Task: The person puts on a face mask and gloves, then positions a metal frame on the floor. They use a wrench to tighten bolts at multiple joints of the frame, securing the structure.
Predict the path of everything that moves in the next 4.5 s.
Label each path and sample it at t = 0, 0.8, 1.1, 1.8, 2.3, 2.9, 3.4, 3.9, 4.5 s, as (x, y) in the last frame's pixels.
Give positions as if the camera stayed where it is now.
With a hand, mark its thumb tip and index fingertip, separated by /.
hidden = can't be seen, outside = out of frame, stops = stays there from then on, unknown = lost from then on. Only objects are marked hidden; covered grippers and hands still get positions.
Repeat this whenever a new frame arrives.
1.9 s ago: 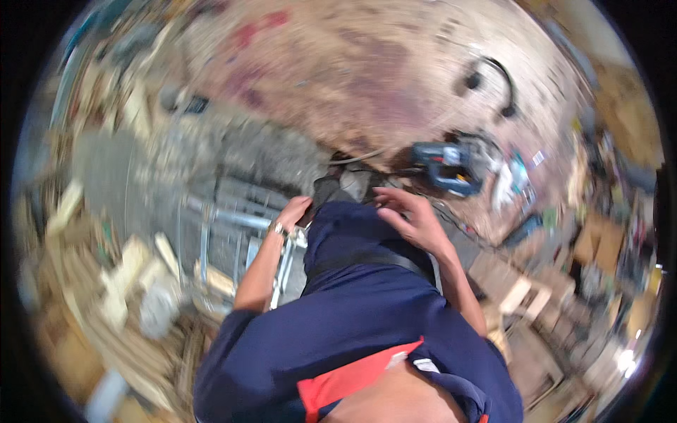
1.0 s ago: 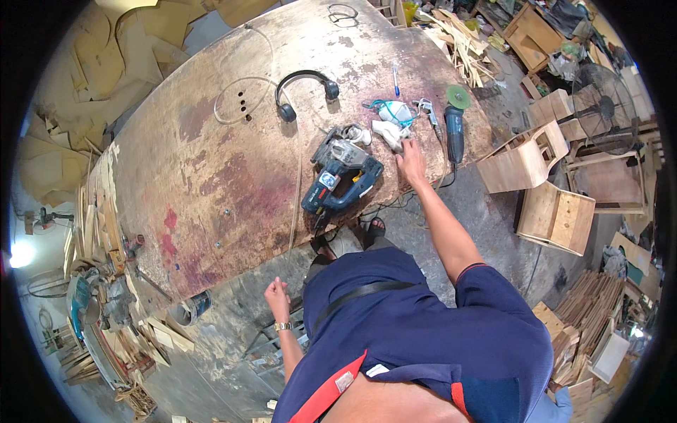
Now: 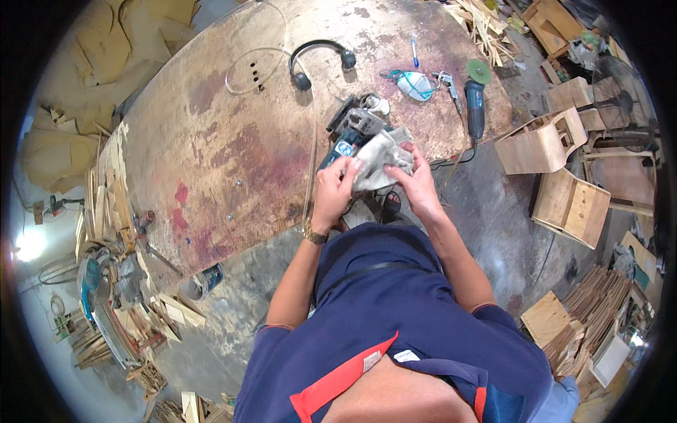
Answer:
white fingerless work glove: (381, 159) (333, 193) (338, 189) (285, 207) (276, 185) stops
teal and white dust mask: (415, 86) (415, 86) (415, 86) (415, 86) (414, 82) (410, 93) (388, 158) (362, 180) (306, 214)
left hand: (356, 160)/(358, 166) (343, 199)/(330, 199) (339, 219)/(336, 208) (281, 224)/(279, 211) (291, 209)/(291, 196) (300, 218)/(290, 201) (359, 158)/(351, 135) (356, 177)/(352, 163) (314, 194)/(300, 197)
right hand: (387, 164)/(392, 146) (348, 201)/(357, 204) (340, 203)/(346, 205) (325, 216)/(327, 211) (404, 100)/(421, 76) (414, 93)/(410, 91) (390, 147)/(381, 139) (378, 171)/(397, 169) (378, 196)/(380, 163)

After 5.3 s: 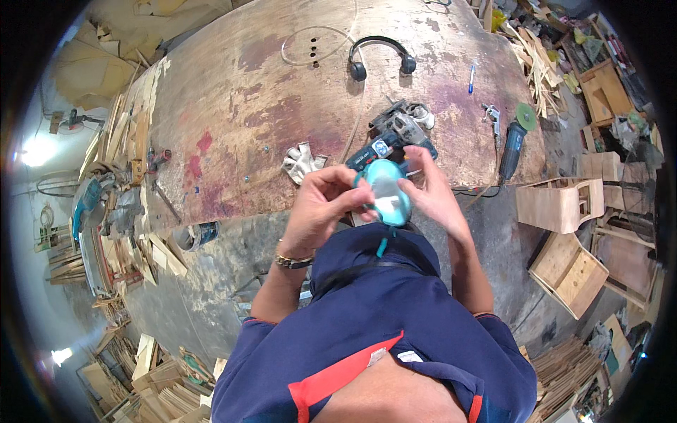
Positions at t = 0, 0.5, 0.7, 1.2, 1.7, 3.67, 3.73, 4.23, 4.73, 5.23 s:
teal and white dust mask: (387, 192) (358, 156) (368, 187) (369, 191) (364, 228) (421, 390) (404, 394) (430, 386) hidden hidden
left hand: (362, 190)/(360, 193) (360, 167)/(359, 158) (348, 148)/(346, 142) (350, 151)/(355, 134) (363, 164)/(384, 138) outside outside (333, 398)/(341, 400) (289, 155)/(292, 144) (311, 184)/(307, 173)
right hand: (407, 181)/(408, 153) (349, 199)/(357, 173) (364, 177)/(363, 177) (385, 156)/(376, 169) (460, 190)/(441, 170) outside outside (478, 377)/(461, 385) (461, 309)/(472, 301) (386, 204)/(381, 195)

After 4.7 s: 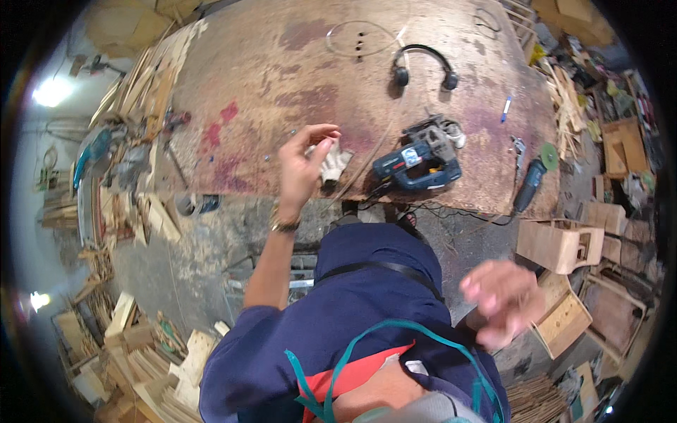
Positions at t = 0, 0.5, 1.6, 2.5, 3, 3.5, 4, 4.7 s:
black face mask: hidden hidden hidden hidden (482, 271) (466, 188) (416, 179) (373, 156)
left hand: (325, 151)/(331, 140) (329, 181)/(326, 169) (418, 236)/(426, 226) (435, 259)/(418, 261) (461, 250)/(457, 249) (455, 193)/(448, 162) (401, 178)/(405, 157) (352, 159)/(356, 152)
right hand: (483, 330)/(499, 324) (410, 217)/(407, 207) (421, 268)/(419, 265) (435, 294)/(434, 294) (497, 260)/(495, 259) (489, 198)/(485, 200) (443, 179)/(444, 185) (392, 168)/(406, 135)

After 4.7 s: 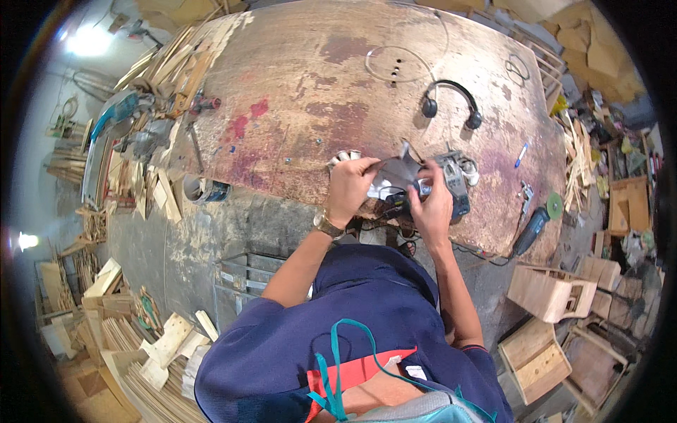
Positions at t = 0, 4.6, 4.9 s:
left hand: (376, 174)/(381, 168) outside/(360, 403) outside/(443, 389)

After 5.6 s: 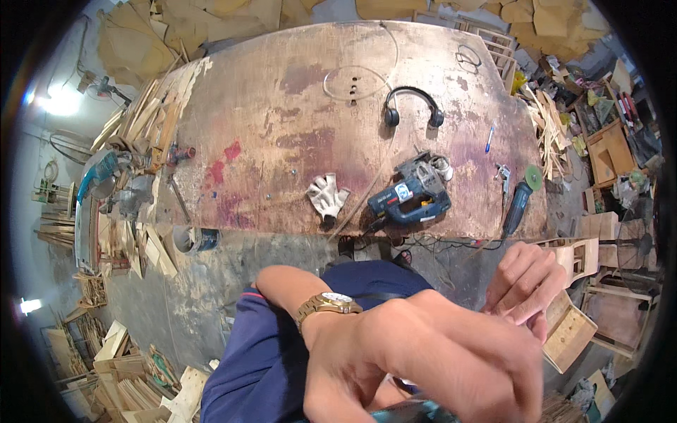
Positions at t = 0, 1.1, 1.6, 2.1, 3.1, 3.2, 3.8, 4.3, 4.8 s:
white fingerless work glove: (328, 197) (328, 191) (353, 197) (333, 205) (282, 258) (279, 267) (279, 277) (265, 273) (249, 259)
left hand: outside (329, 212)/(328, 199) (353, 209)/(348, 207) (335, 238)/(337, 229) (293, 252)/(294, 249) (288, 255)/(288, 251) (277, 257)/(278, 251) (246, 269)/(249, 245) (214, 277)/(212, 232)
right hand: (541, 345)/(505, 322) (451, 265)/(430, 263) (360, 213)/(366, 214) (337, 218)/(347, 220) (302, 269)/(305, 263) (300, 270)/(303, 265) (298, 278)/(304, 271) (295, 277)/(296, 269) (304, 256)/(300, 248)

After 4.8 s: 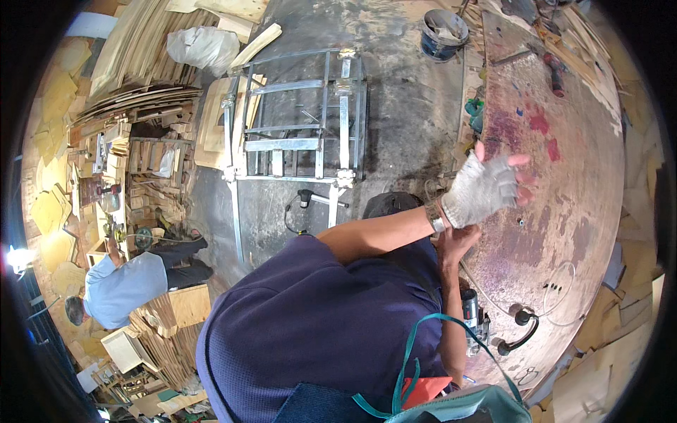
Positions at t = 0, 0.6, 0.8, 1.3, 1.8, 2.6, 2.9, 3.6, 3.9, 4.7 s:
white fingerless work glove: (479, 189) (503, 195) (512, 208) (509, 265) (502, 268) (447, 320) (454, 339) (370, 252) (352, 248) (348, 294)
white work glove: (471, 348) (471, 348) (471, 348) (471, 348) (471, 348) (474, 347) (467, 355) (424, 272) (405, 258) (384, 270)
left hand: (473, 138)/(525, 160) (537, 192)/(544, 182) (540, 206)/(543, 200) (500, 274)/(511, 272) (485, 275)/(498, 277) (457, 329)/(466, 326) (464, 351)/(475, 346) (405, 248)/(418, 238) (384, 255)/(391, 240) (380, 294)/(379, 275)
right hand: (447, 221)/(455, 218) (468, 224)/(472, 228) (484, 236)/(500, 239) (496, 265)/(503, 273) (488, 276)/(486, 276) (471, 351)/(471, 348) (464, 352)/(469, 345) (441, 284)/(434, 273) (425, 273)/(418, 263) (401, 282)/(391, 272)

